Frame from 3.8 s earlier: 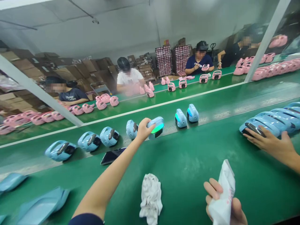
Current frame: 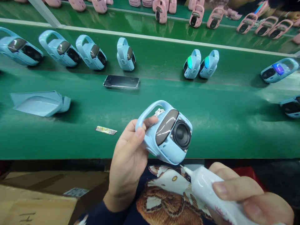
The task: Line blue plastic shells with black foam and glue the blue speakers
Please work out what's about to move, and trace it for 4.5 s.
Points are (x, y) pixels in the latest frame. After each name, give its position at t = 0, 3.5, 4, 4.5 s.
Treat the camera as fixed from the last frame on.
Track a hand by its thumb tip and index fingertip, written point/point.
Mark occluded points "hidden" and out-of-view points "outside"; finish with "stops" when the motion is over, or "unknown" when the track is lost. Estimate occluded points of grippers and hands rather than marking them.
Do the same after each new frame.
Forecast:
white glue tube: (223, 200) (260, 178) (262, 184) hidden
blue speaker with handle: (165, 133) (163, 42) stops
blue speaker with handle: (192, 64) (162, 136) (160, 135) (169, 128)
left hand: (146, 125)/(151, 122) (150, 116)/(151, 120) (146, 112)/(151, 114) (159, 119)/(158, 119)
right hand: (254, 215)/(245, 215) (257, 197)/(259, 174) (292, 215)/(274, 189) unknown

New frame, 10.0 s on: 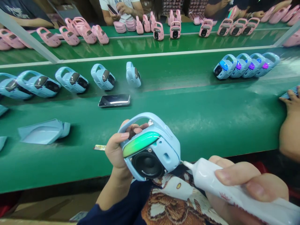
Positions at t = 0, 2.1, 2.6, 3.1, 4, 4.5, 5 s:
white glue tube: hidden hidden (210, 123) (215, 122) (214, 124) (217, 122) (221, 119)
blue speaker with handle: (150, 148) (160, 130) (154, 84) (148, 69) stops
blue speaker with handle: (225, 67) (225, 67) (225, 67) (225, 67) (225, 67) (225, 67) (243, 32)
left hand: (128, 132)/(132, 128) (143, 120)/(142, 124) (152, 73)/(147, 77) (140, 74)/(138, 73) (152, 65)/(149, 64) (205, 63)/(204, 58) (188, 67)/(187, 67)

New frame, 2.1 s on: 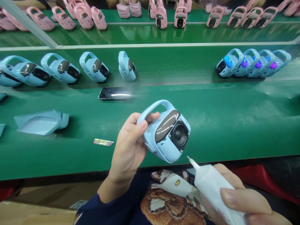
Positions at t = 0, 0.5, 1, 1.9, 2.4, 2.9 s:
white glue tube: hidden (217, 125) (221, 124) (220, 125) (224, 124) (229, 122)
blue speaker with handle: (165, 131) (159, 77) (153, 61) stops
blue speaker with handle: (230, 63) (230, 63) (230, 63) (230, 63) (230, 63) (206, 62)
left hand: (146, 120)/(145, 124) (157, 66)/(152, 70) (144, 66)/(141, 65) (157, 56)/(153, 55) (215, 57)/(214, 52) (197, 61)/(196, 61)

